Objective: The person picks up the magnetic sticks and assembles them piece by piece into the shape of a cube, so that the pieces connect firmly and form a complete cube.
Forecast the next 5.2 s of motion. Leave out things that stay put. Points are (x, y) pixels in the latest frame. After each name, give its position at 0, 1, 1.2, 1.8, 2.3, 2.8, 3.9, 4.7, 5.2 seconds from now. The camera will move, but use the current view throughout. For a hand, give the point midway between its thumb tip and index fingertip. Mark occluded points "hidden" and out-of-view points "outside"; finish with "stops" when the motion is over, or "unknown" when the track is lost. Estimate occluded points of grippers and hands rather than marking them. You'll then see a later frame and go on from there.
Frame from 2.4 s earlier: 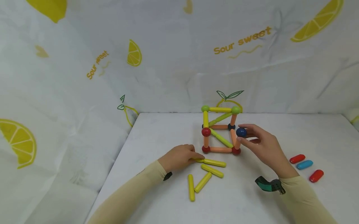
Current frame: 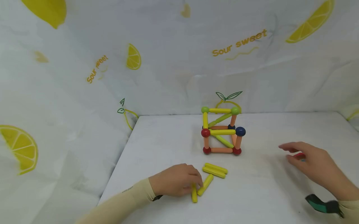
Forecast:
long yellow magnetic stick: (194, 190) (207, 167) (214, 163) (212, 161) (212, 158) (218, 147) (218, 144) (233, 141) (232, 139)
short red magnetic stick: hidden (294, 170) (253, 162) (231, 157) (231, 157) (230, 156) (222, 151) hidden hidden
left hand: (202, 188) (217, 171) (225, 166) (224, 163) (225, 161) (223, 149) (226, 151) (231, 144) (230, 143)
right hand: (286, 154) (296, 175) (254, 165) (232, 160) (230, 160) (230, 158) (238, 153) (244, 133) (244, 133)

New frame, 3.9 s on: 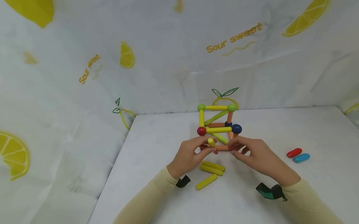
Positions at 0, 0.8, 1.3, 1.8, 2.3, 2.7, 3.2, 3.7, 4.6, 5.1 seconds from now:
long yellow magnetic stick: (214, 166) (214, 166) (214, 166) (214, 166) (214, 166) (214, 166) (214, 166) (214, 166) (219, 167) (219, 135)
long yellow magnetic stick: (212, 144) (228, 139) (227, 137) (224, 136) (221, 136) (212, 137) (212, 137) hidden hidden hidden
short red magnetic stick: (216, 151) hidden hidden hidden hidden (201, 140) (201, 140) hidden hidden hidden
left hand: (221, 149) (227, 142) (227, 141) (223, 142) (218, 146) (204, 151) (202, 137) (194, 138) (221, 167) (220, 135)
right hand: (234, 151) (240, 130) (240, 131) (237, 131) (237, 130) (236, 121) (240, 138) (240, 142) (236, 135) (236, 135)

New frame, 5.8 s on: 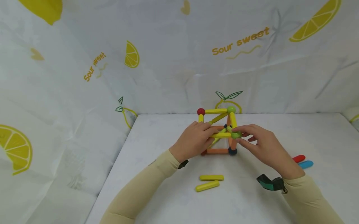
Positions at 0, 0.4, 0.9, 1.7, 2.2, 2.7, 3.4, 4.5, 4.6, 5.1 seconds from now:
long yellow magnetic stick: (211, 178) (211, 178) (213, 177) (216, 161) (214, 157) (212, 157) (215, 155) (212, 142) stops
short blue magnetic stick: (305, 164) (305, 164) (305, 165) (250, 159) (233, 160) (233, 159) (231, 159) (225, 149) (225, 148) (224, 146)
left hand: (223, 134) (219, 147) (214, 180) (224, 161) (221, 159) (220, 162) (225, 159) (221, 145) stops
right hand: (239, 138) (249, 134) (308, 165) (252, 163) (233, 162) (233, 161) (232, 163) (235, 154) stops

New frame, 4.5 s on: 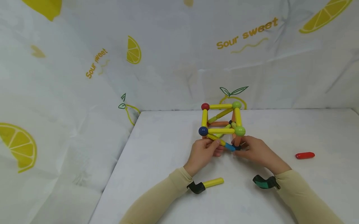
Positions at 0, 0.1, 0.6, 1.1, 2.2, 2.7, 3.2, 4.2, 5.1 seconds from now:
long yellow magnetic stick: (213, 183) (213, 183) (213, 183) (213, 183) (209, 158) (213, 161) (213, 167) (218, 116) (217, 119)
short red magnetic stick: (305, 156) (305, 156) (305, 156) (305, 156) (247, 158) (233, 162) (232, 161) (229, 105) (228, 111)
left hand: (226, 143) (225, 143) (225, 143) (226, 166) (213, 161) (215, 164) (216, 172) (223, 127) (221, 129)
right hand: (240, 151) (240, 151) (239, 149) (248, 148) (247, 162) (233, 166) (234, 165) (241, 100) (236, 104)

